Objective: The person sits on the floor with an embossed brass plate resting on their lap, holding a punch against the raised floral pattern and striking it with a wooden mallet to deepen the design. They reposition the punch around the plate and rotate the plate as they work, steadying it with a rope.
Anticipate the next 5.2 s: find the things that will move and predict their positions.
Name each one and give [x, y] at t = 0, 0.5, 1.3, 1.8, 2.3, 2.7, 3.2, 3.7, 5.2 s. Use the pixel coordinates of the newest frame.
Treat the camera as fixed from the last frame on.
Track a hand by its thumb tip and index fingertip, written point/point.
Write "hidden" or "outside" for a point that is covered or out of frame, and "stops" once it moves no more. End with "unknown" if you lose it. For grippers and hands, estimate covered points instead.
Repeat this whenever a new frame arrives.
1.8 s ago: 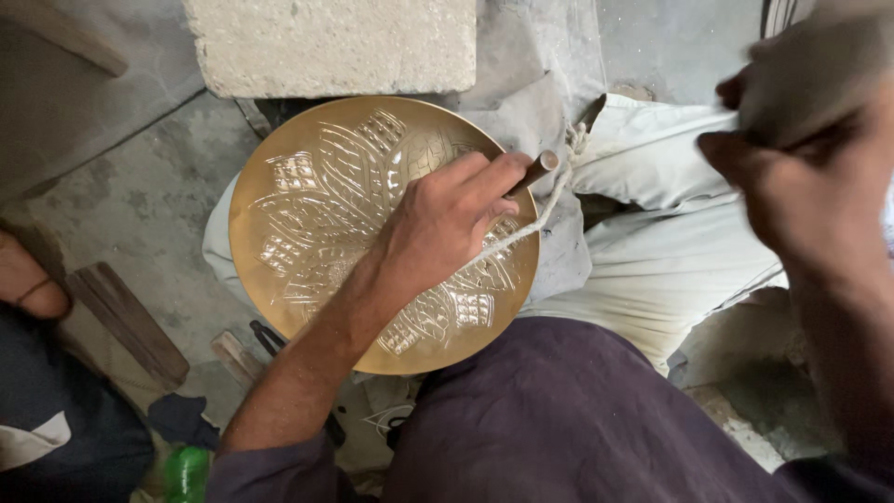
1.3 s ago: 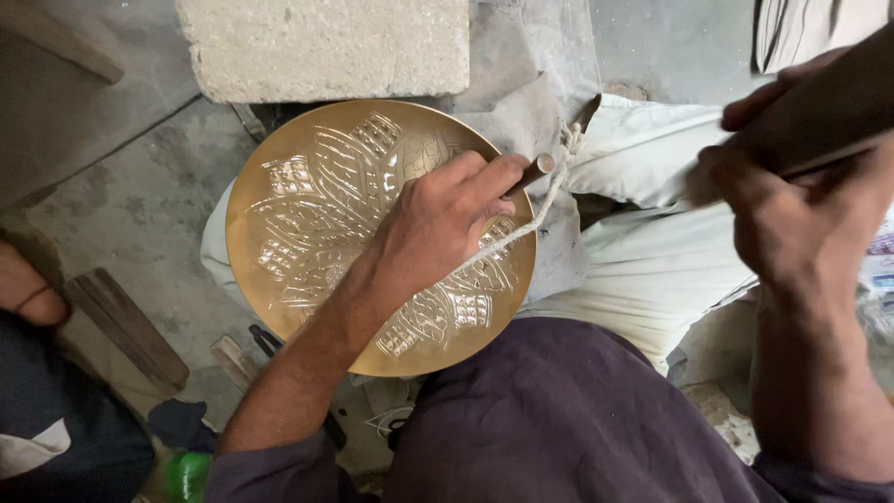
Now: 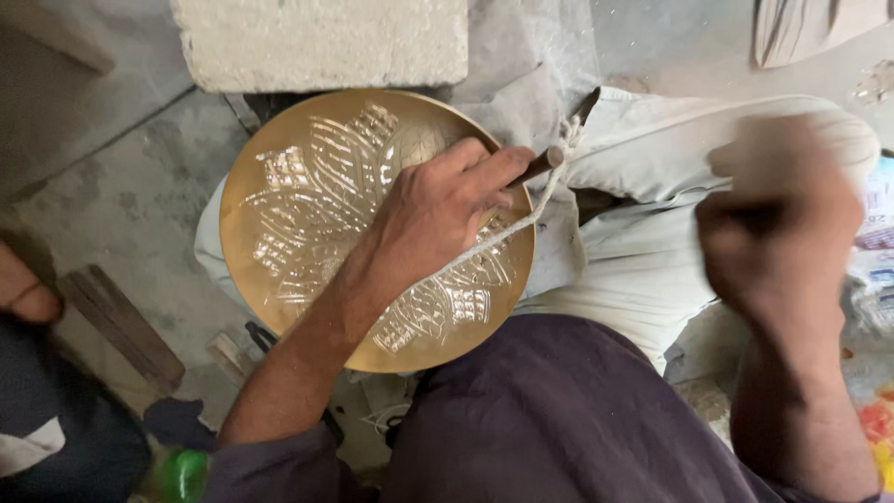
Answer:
metal punch: [536, 166] [467, 242] [579, 384] [546, 369] [478, 164] [488, 172] [460, 133] [459, 137] [471, 133]
wooden mallet: [768, 168] [771, 249] [843, 383] [804, 330] [727, 150] [651, 139] [695, 70] outside [581, 14]
left hand: [502, 193]/[528, 156] [493, 263]/[482, 233] [554, 351]/[603, 357] [511, 343]/[524, 332] [480, 201]/[464, 169] [477, 201]/[481, 169] [494, 158]/[475, 131] [493, 156]/[472, 143] [491, 160]/[469, 153]
right hand: [725, 195]/[739, 152] [701, 349]/[684, 289] [675, 422]/[672, 416] [697, 395]/[698, 339] [668, 253]/[714, 146] [689, 218]/[686, 135] [743, 157]/[724, 69] [725, 58]/outside outside

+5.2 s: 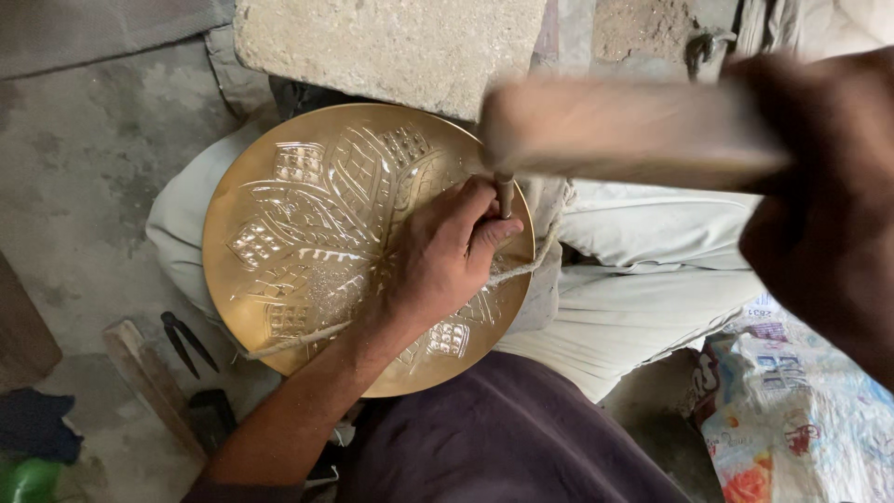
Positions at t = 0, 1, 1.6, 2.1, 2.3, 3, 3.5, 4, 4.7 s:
wooden mallet: [650, 133] [735, 126] [722, 130] [794, 108] [698, 127] [786, 123] [618, 132] [624, 126] [615, 101]
right hand: [776, 157]/[748, 65] [771, 194]/[747, 101] [755, 185]/[730, 163] [741, 179]/[709, 112] [724, 184]/[700, 121] [724, 171]/[687, 116] [725, 169]/[685, 108] [739, 177]/[692, 107] [752, 160]/[705, 84]

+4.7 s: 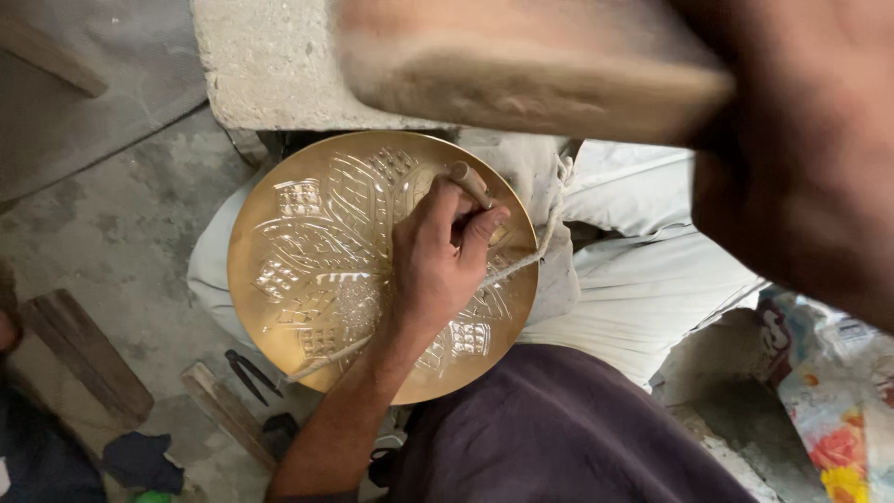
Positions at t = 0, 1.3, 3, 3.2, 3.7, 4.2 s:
metal punch: [472, 187] [477, 182] [474, 188] [476, 191] [474, 186] [495, 195]
wooden mallet: [552, 70] [729, 63] hidden [570, 115] [563, 99] [688, 120]

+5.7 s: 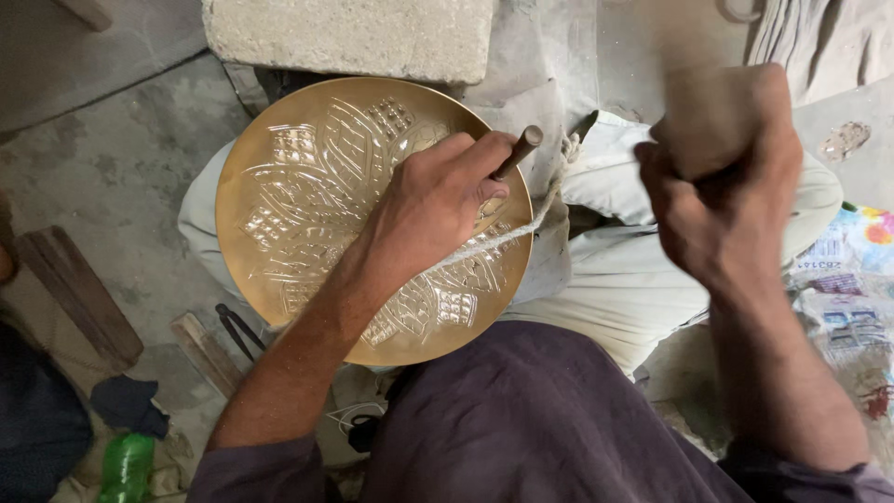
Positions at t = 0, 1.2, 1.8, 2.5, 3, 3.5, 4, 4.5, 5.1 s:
metal punch: [517, 154] [522, 153] [522, 158] [502, 143] [509, 155] [503, 151] [510, 150] [504, 149] [513, 153]
wooden mallet: [703, 98] [633, 74] [726, 100] [763, 130] [639, 123] [754, 137] [739, 127] [733, 117] [726, 122]
right hand: [651, 137]/[677, 108] [665, 161]/[696, 118] [669, 185]/[703, 140] [687, 188]/[755, 145] [730, 159]/[724, 105] [706, 162]/[747, 105] [699, 166]/[719, 134] [712, 163]/[726, 114] [721, 161]/[708, 123]

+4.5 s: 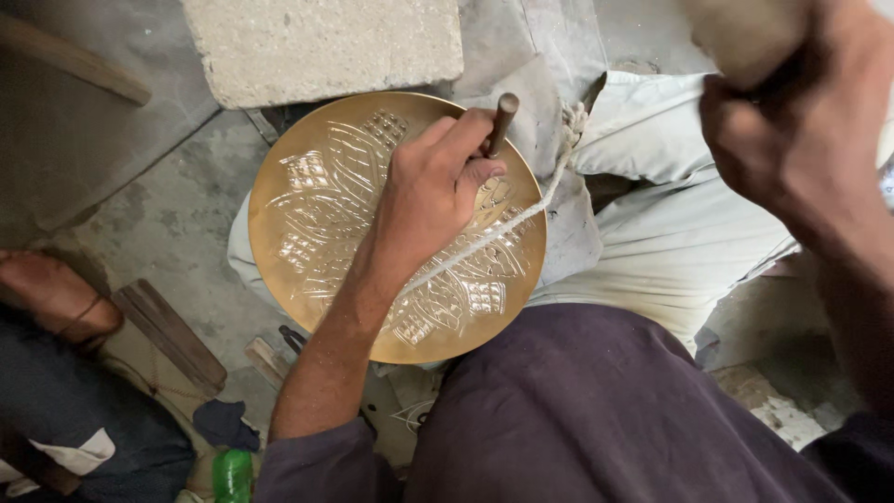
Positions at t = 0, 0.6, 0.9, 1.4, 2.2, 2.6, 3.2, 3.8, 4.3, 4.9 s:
embossed brass plate: [397, 228] [397, 228] [397, 228] [397, 228] [397, 228] [397, 228] [398, 245] [408, 262] [411, 225] [405, 220]
metal punch: [500, 124] [510, 126] [503, 136] [510, 127] [492, 122] [349, 251] [423, 344] [375, 395] [430, 303] [437, 172]
wooden mallet: [747, 35] [742, 42] [638, 72] [715, 49] [686, 48] [696, 184] [640, 281] [640, 281] [640, 281] [639, 255]
left hand: [506, 163]/[496, 130] [503, 163]/[500, 128] [502, 161]/[500, 126] [491, 160]/[504, 122] [485, 158]/[481, 111] [390, 274]/[368, 251] [432, 372]/[407, 341] [414, 408]/[390, 387] [443, 331]/[421, 301] [474, 206]/[449, 176]
right hand: [723, 88]/[723, 32] [735, 84]/[709, 47] [731, 83]/[729, 47] [686, 88]/[686, 44] [700, 103]/[675, 77] [658, 224]/[696, 194] [529, 292]/[537, 302] [632, 279]/[640, 254] [543, 279]/[557, 211] [593, 215]/[595, 176]

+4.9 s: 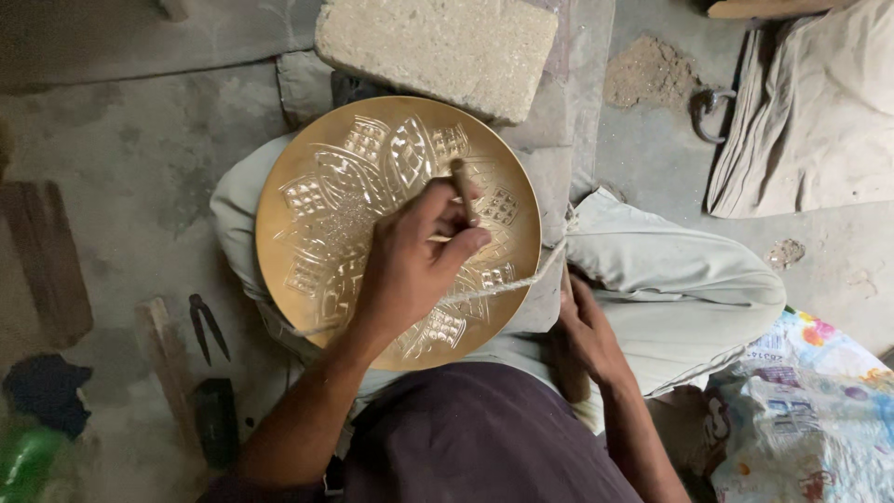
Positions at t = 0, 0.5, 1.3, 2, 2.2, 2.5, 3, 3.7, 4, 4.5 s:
metal punch: [465, 193] [500, 192] [507, 188] [511, 190] [511, 200] [514, 195] [515, 197] stops
wooden mallet: [570, 342] [765, 174] [626, 118] [640, 129] [637, 155] [645, 143] [643, 147] [632, 290] [617, 398] [610, 413]
left hand: [484, 232]/[473, 200] [522, 225]/[505, 210] [526, 222]/[507, 207] [526, 221]/[508, 209] [527, 222]/[507, 211] [529, 225]/[511, 217] [529, 225]/[512, 212] [528, 229]/[514, 211] [533, 230]/[515, 215] [534, 236]/[513, 220]
right hand: [555, 289]/[562, 260] [707, 243]/[763, 186] [708, 102]/[674, 60] [714, 122]/[682, 64] [713, 135]/[678, 73] [720, 136]/[693, 85] [752, 139]/[696, 101] [673, 246]/[640, 219] [568, 376]/[538, 395] [583, 352]/[505, 444]

